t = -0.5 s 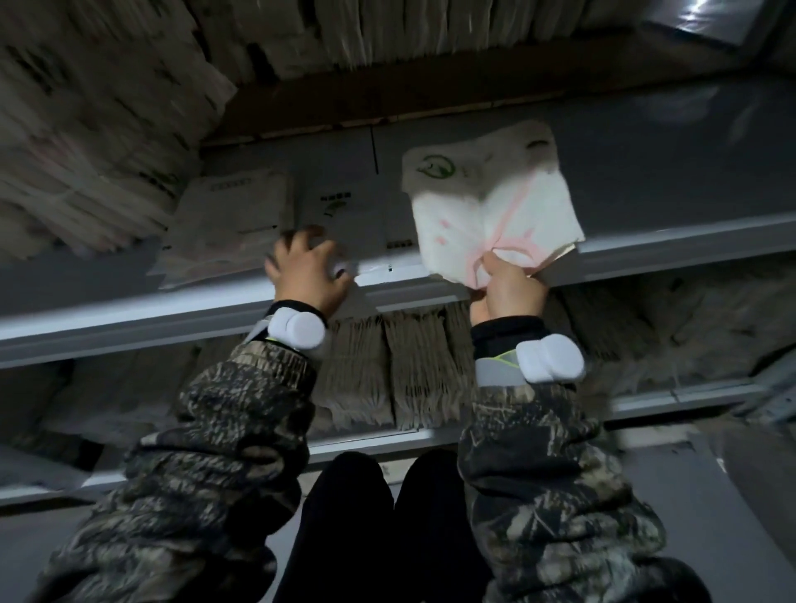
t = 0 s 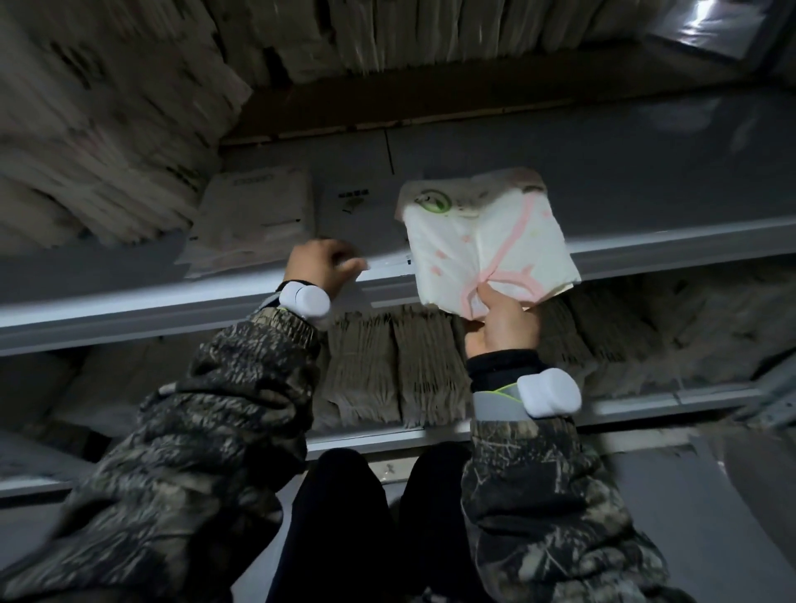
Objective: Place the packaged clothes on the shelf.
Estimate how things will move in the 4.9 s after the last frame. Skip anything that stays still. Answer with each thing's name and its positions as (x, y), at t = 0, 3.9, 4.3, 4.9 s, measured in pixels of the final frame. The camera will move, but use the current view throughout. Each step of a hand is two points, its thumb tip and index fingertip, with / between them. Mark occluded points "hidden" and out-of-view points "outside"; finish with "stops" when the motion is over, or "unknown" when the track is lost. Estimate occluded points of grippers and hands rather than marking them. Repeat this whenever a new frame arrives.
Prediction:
folded white garment with pink trim: (486, 242) (418, 277) (406, 285) (406, 286)
frosted zip bag with green logo: (361, 228) (362, 199) (365, 194) (355, 203)
left hand: (367, 262)/(356, 265) (321, 241)/(314, 251) (322, 236)/(321, 230) (333, 241)/(328, 242)
right hand: (470, 292)/(482, 285) (460, 332)/(442, 327) (438, 329)/(428, 318) (439, 324)/(434, 308)

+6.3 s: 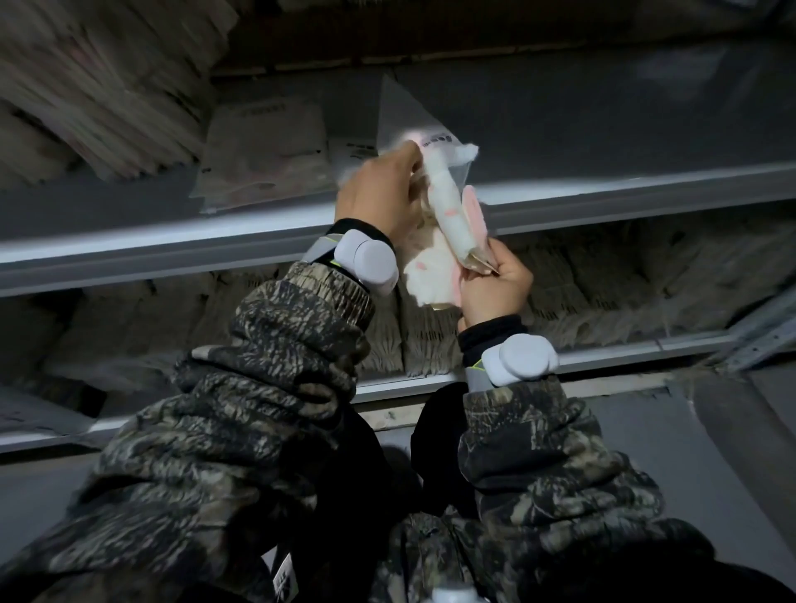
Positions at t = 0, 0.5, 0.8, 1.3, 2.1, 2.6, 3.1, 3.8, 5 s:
folded white garment with pink trim: (442, 224) (451, 227) (426, 171) (441, 207) (412, 193) (406, 200) (408, 206) (405, 219) (434, 218)
frosted zip bag with green logo: (413, 134) (416, 140) (405, 155) (427, 170) (408, 183) (402, 192) (404, 202) (403, 216) (433, 216)
left hand: (412, 178)/(412, 165) (434, 175)/(429, 171) (455, 209)/(452, 207) (394, 215)/(382, 222) (405, 233)/(396, 235) (403, 260)/(392, 265) (415, 274)/(401, 283) (410, 289)/(404, 293) (372, 288)/(363, 276)
right hand: (468, 265)/(465, 241) (458, 262)/(461, 233) (463, 257)/(457, 232) (479, 271)/(480, 245) (441, 269)/(441, 227) (436, 254)/(443, 245) (447, 264)/(447, 240) (452, 247)/(449, 242) (441, 269)/(449, 263)

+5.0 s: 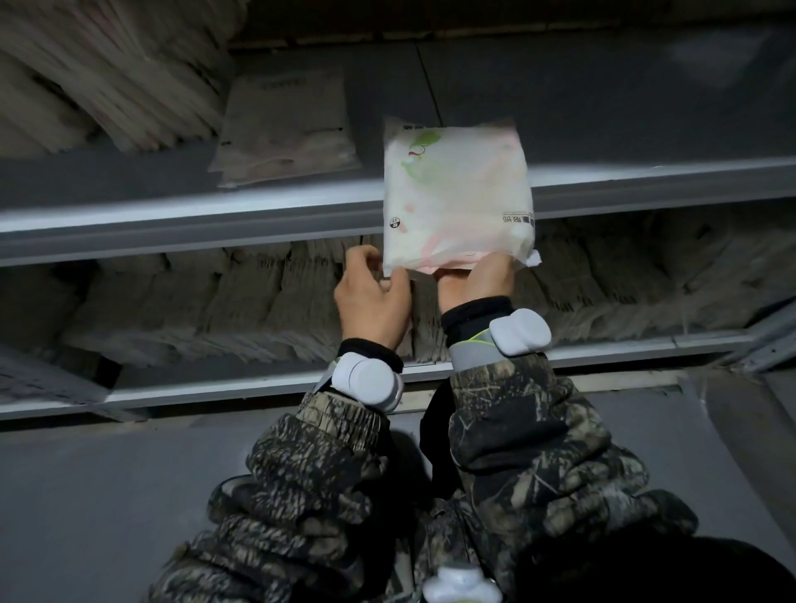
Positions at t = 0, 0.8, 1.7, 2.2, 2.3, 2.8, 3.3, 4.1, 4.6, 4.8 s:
folded white garment with pink trim: (458, 199) (447, 200) (449, 196) (464, 174) (478, 166) (424, 297) (409, 296) (419, 312) (424, 306) (434, 305)
frosted zip bag with green logo: (458, 196) (447, 198) (449, 193) (464, 174) (478, 166) (424, 297) (409, 296) (419, 309) (424, 303) (434, 302)
left hand: (392, 269)/(382, 256) (408, 279)/(413, 277) (410, 264)/(398, 230) (384, 211)/(379, 193) (381, 199)/(375, 186) (368, 213)/(375, 214) (347, 219)/(353, 225) (324, 222)/(335, 234) (355, 218)/(335, 207) (409, 220)/(371, 189)
right hand: (463, 252)/(470, 247) (473, 243)/(471, 221) (480, 247)/(483, 240) (481, 207)/(481, 210) (483, 195)/(486, 197) (462, 213)/(462, 215) (447, 221)/(503, 185) (465, 212)/(480, 252) (510, 201)/(513, 245) (508, 198)/(501, 236)

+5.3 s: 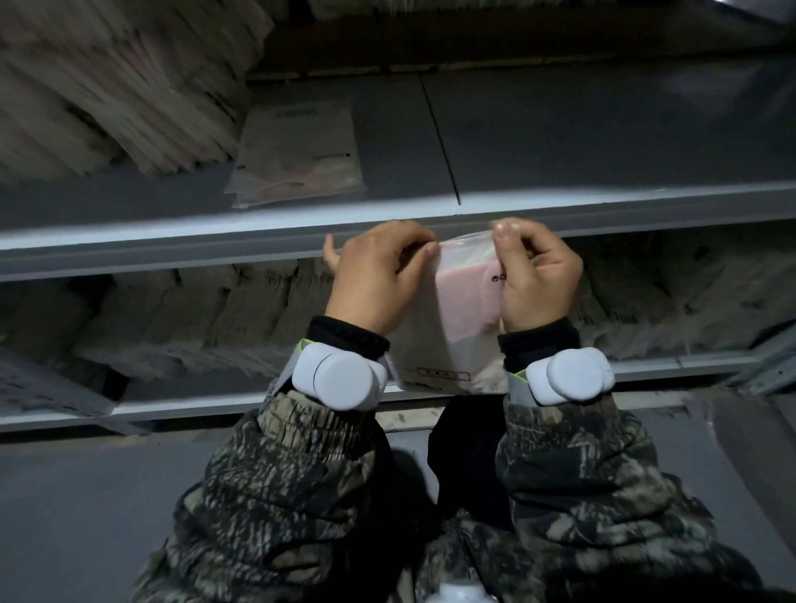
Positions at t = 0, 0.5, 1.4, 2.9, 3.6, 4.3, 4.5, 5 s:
folded white garment with pink trim: (448, 313) (447, 314) (440, 326) (439, 322) (428, 318) (419, 288) (407, 264) (408, 232)
frosted zip bag with green logo: (445, 313) (444, 314) (438, 326) (439, 319) (427, 316) (419, 285) (407, 264) (408, 232)
left hand: (432, 236)/(436, 237) (424, 244)/(426, 243) (437, 249)/(438, 252) (385, 255)/(388, 260) (337, 259)/(342, 267) (352, 273)/(386, 285) (354, 276)/(376, 265) (359, 256)/(355, 208)
right hand: (499, 224)/(492, 228) (480, 228)/(479, 228) (441, 248)/(442, 248) (488, 229)/(490, 234) (489, 224)/(487, 239) (427, 212)/(427, 223) (417, 206)/(414, 216) (438, 197)/(444, 171)

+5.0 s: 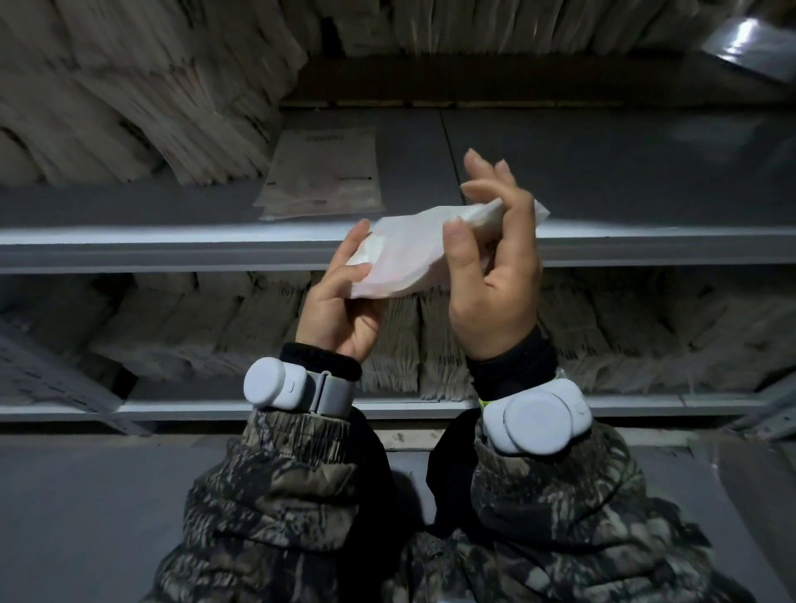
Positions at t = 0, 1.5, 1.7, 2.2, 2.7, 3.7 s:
folded white garment with pink trim: (423, 249) (368, 200) (349, 194) (317, 163) (317, 161) (314, 147)
frosted zip bag with green logo: (423, 249) (368, 198) (349, 192) (316, 161) (317, 160) (314, 146)
left hand: (376, 268)/(376, 225) (327, 257)/(319, 230) (310, 241)/(300, 220) (279, 194)/(272, 172) (298, 200)/(265, 160) (266, 191)/(262, 166)
right hand: (452, 218)/(458, 196) (402, 244)/(420, 204) (385, 239)/(406, 207) (351, 206)/(362, 169) (337, 203)/(363, 170) (349, 183)/(359, 176)

